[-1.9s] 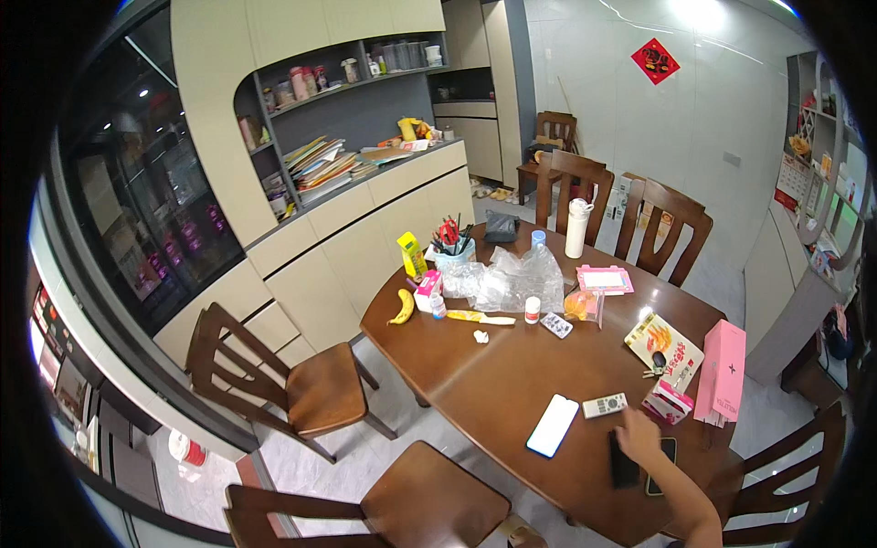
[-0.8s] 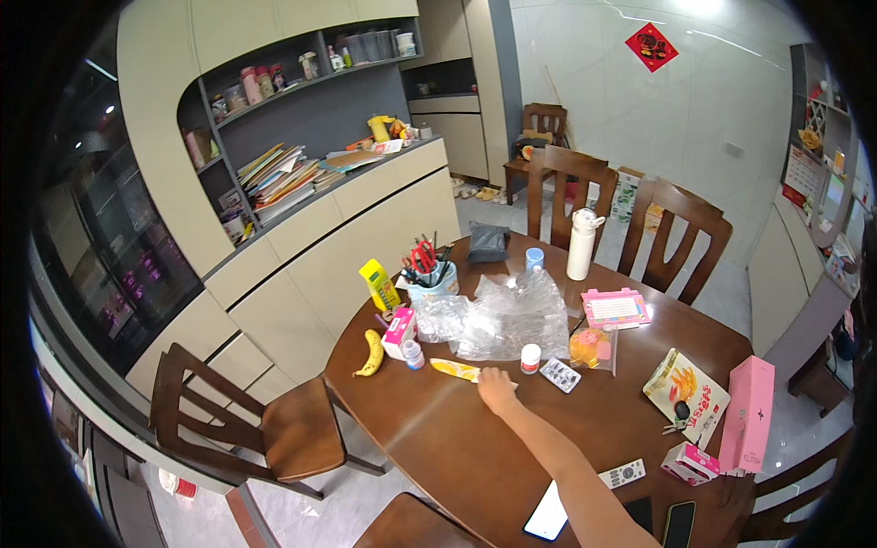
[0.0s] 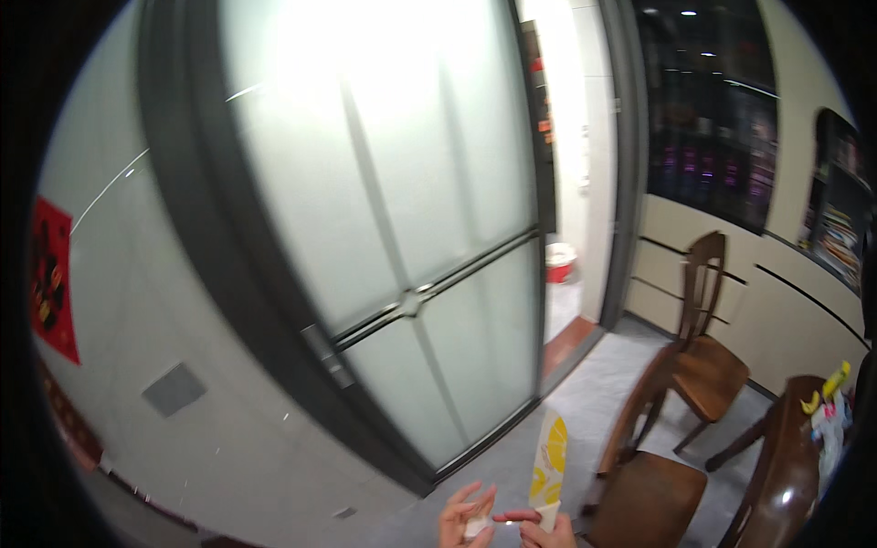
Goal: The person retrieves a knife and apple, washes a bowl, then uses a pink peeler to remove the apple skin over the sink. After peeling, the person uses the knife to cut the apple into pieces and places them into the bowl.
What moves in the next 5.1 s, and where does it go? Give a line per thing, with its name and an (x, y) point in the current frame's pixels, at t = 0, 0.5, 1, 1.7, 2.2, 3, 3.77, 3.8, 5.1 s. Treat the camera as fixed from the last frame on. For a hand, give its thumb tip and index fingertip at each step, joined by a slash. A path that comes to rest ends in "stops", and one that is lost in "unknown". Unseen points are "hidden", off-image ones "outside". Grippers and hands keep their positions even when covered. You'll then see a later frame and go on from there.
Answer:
yellow patterned knife with white handle: (550, 475) (506, 377) (613, 285) (606, 224) (551, 217) (540, 208) (485, 171) (486, 171) (436, 164)
crumpled white tissue: (476, 525) (491, 430) (587, 328) (596, 248) (550, 227) hidden hidden hidden hidden
red apple: hidden hidden hidden (424, 187) (424, 187) (424, 187) (424, 187) (424, 188) (438, 170)
left hand: (486, 533)/(470, 507) (351, 462)/(304, 427) (501, 353)/(506, 352) (581, 247)/(581, 246) (535, 301)/(523, 307) (466, 225)/(460, 228) (428, 192)/(415, 194) (428, 192)/(414, 194) (440, 174)/(438, 178)
right hand: (522, 526)/(515, 519) (487, 424)/(487, 420) (589, 318)/(590, 317) (599, 246)/(599, 246) (553, 232)/(553, 233) (545, 219)/(542, 218) (485, 180)/(485, 181) (487, 180)/(487, 180) (443, 166)/(442, 169)

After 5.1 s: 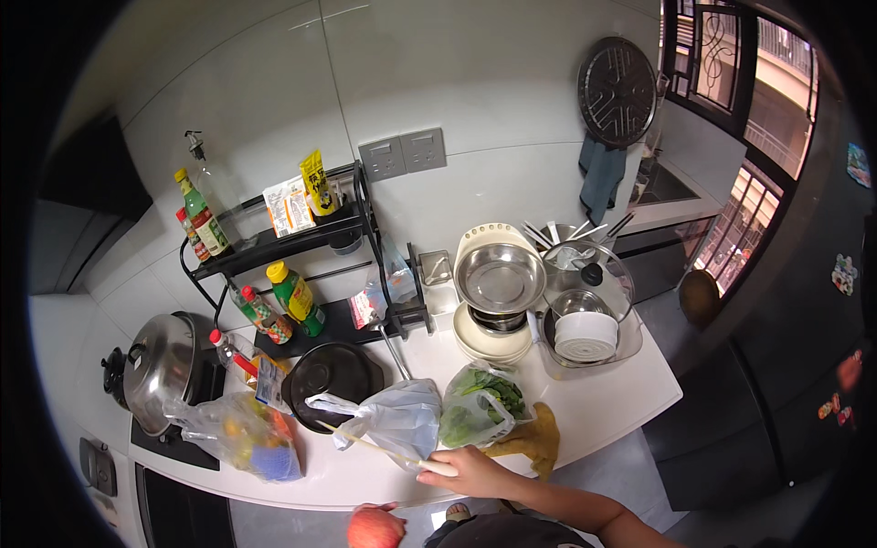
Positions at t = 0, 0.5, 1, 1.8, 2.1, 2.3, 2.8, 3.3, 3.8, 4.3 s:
yellow patterned knife with white handle: (393, 455) (578, 431) (562, 413) (575, 410) stops
red apple: (373, 527) (357, 511) (433, 515) outside (421, 537) (415, 542) (423, 546) outside (428, 541) (471, 463)
shallow stainless steel plate: (500, 278) (500, 278) (500, 278) (550, 239) (587, 233) (575, 238) stops
left hand: outside/(380, 514) (343, 538)/(366, 481) (453, 529)/(420, 490) outside outside/(397, 516) outside/(396, 520) outside/(399, 534) outside/(407, 533) (457, 542)/(419, 518) (469, 491)/(462, 425)
right hand: (425, 480)/(426, 471) (588, 455)/(596, 448) (580, 422)/(582, 414) (588, 270)/(579, 266) (601, 256)/(601, 256) (586, 261)/(589, 262) (566, 269)/(569, 267) (562, 278)/(558, 262) (521, 295)/(518, 291) (559, 314)/(549, 306)

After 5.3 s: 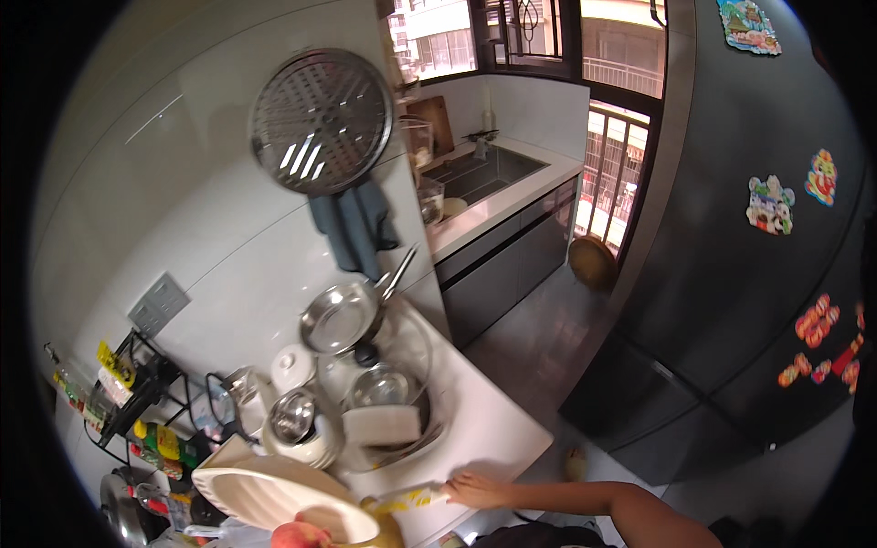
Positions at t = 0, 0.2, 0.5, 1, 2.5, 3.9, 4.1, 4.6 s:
yellow patterned knife with white handle: (418, 497) (506, 466) (584, 336) (566, 256) (630, 223) (546, 150) stops
red apple: (299, 537) (350, 514) (444, 425) (457, 351) (501, 213) (489, 194) (471, 193) (396, 231)
cream plastic bowl with holes in the rim: (285, 499) (333, 471) (441, 369) (461, 303) (518, 187) (491, 177) (480, 187) (471, 189)
left hand: outside/(293, 526) (337, 544)/(346, 505) (427, 436)/(431, 407) (452, 350)/(448, 347) (497, 201)/(501, 213) (489, 184)/(485, 197) (470, 184)/(463, 197) (405, 223)/(385, 228)
right hand: (450, 503)/(447, 489) (542, 465)/(535, 453) (608, 363)/(605, 356) (584, 288)/(582, 288) (624, 252)/(630, 252) (512, 188)/(507, 187) (501, 186)/(496, 191) (494, 188)/(491, 192)

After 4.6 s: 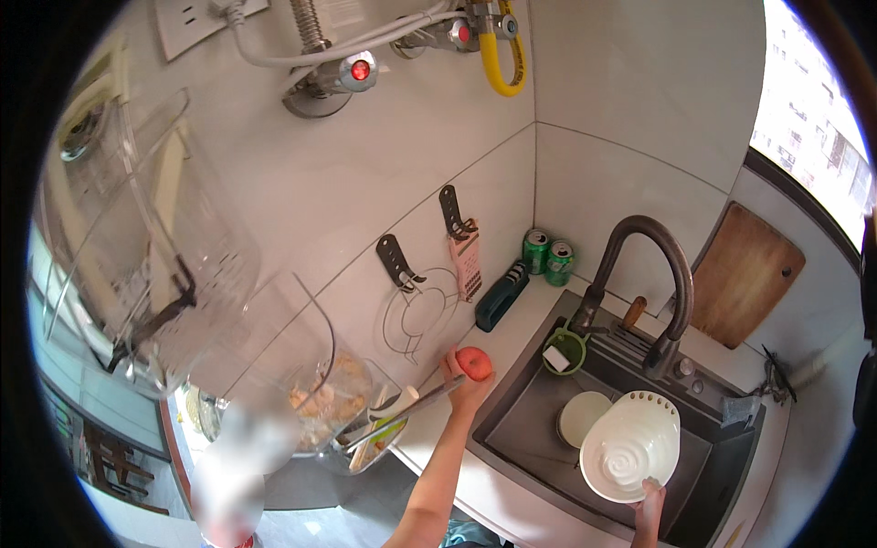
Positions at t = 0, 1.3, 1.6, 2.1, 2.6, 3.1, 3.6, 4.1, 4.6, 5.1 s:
cream plastic bowl with holes in the rim: (630, 447) (614, 410) (611, 423) (599, 416) (597, 418) (567, 413) (627, 414) (631, 426) (692, 427) (746, 483)
left hand: (494, 371)/(456, 348) (620, 443)/(635, 417) (593, 438)/(605, 411) (581, 436)/(588, 409) (553, 415)/(552, 408) (509, 413)/(509, 407) (627, 439)/(635, 406) (590, 426)/(597, 394) (618, 394)/(619, 398) (575, 299)/(575, 302)
right hand: (646, 483)/(648, 472) (632, 431)/(615, 436) (627, 451)/(609, 453) (615, 445)/(605, 443) (623, 436)/(605, 438) (619, 388)/(608, 391) (636, 436)/(624, 440) (621, 451)/(618, 445) (685, 467)/(706, 450) (722, 513)/(727, 506)

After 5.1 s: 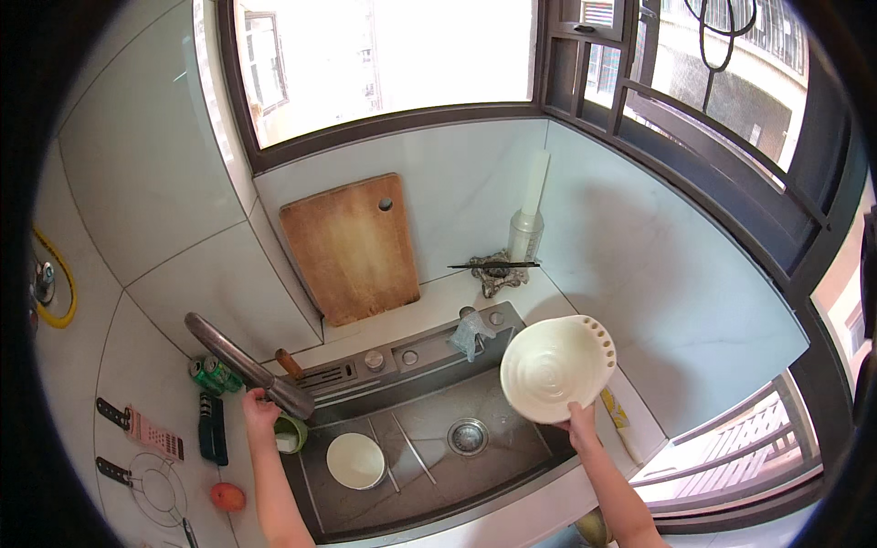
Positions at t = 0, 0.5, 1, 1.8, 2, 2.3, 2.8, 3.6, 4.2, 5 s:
red apple: (227, 497) (227, 497) (228, 496) (278, 526) (290, 532) (357, 535) (472, 508) (436, 496) (442, 503) (464, 510)
cream plastic bowl with holes in the rim: (556, 369) (579, 344) (570, 352) stops
pink peeler with grater: (155, 434) (155, 434) (155, 434) (153, 406) (211, 459) (338, 495) (469, 463) (445, 448) (451, 441) (489, 404)
left hand: (255, 386)/(260, 388) (307, 471)/(307, 460) (251, 485)/(212, 485) (264, 530)/(285, 507) (261, 528)/(300, 509) (329, 505)/(367, 499) (475, 489)/(475, 475) (469, 505)/(422, 483) (469, 518)/(432, 485) (423, 505)/(457, 485)
right hand: (569, 403)/(572, 391) (599, 368)/(591, 368) (388, 466)/(379, 452) (168, 427)/(165, 402) (237, 457)/(212, 439) (363, 496)/(336, 498) (468, 466)/(468, 463) (434, 479)/(439, 450) (444, 479)/(441, 445) (473, 439)/(474, 410)

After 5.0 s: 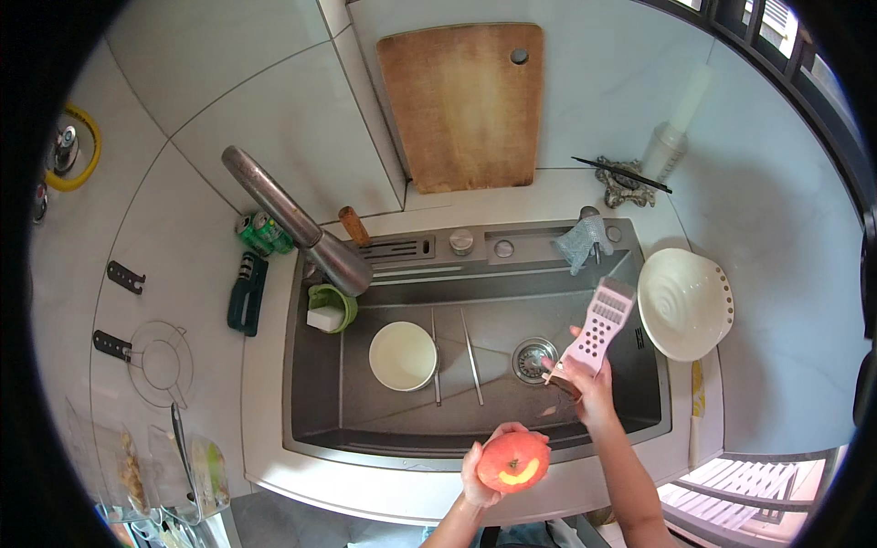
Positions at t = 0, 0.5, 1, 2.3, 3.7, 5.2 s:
red apple: (514, 462) (507, 441) (509, 449) (514, 467) (504, 439) (509, 435)
pink peeler with grater: (592, 337) (558, 370) (574, 343) (555, 330) (561, 339) (565, 365)
left hand: (467, 442)/(514, 425) (458, 419)/(516, 414) (462, 423)/(518, 424) (492, 425)/(543, 441) (514, 471)/(497, 408) (526, 463)/(503, 406)
right hand: (557, 375)/(566, 337) (529, 418)/(527, 380) (560, 364)/(549, 348) (534, 368)/(528, 349) (526, 383)/(527, 358) (529, 413)/(528, 383)

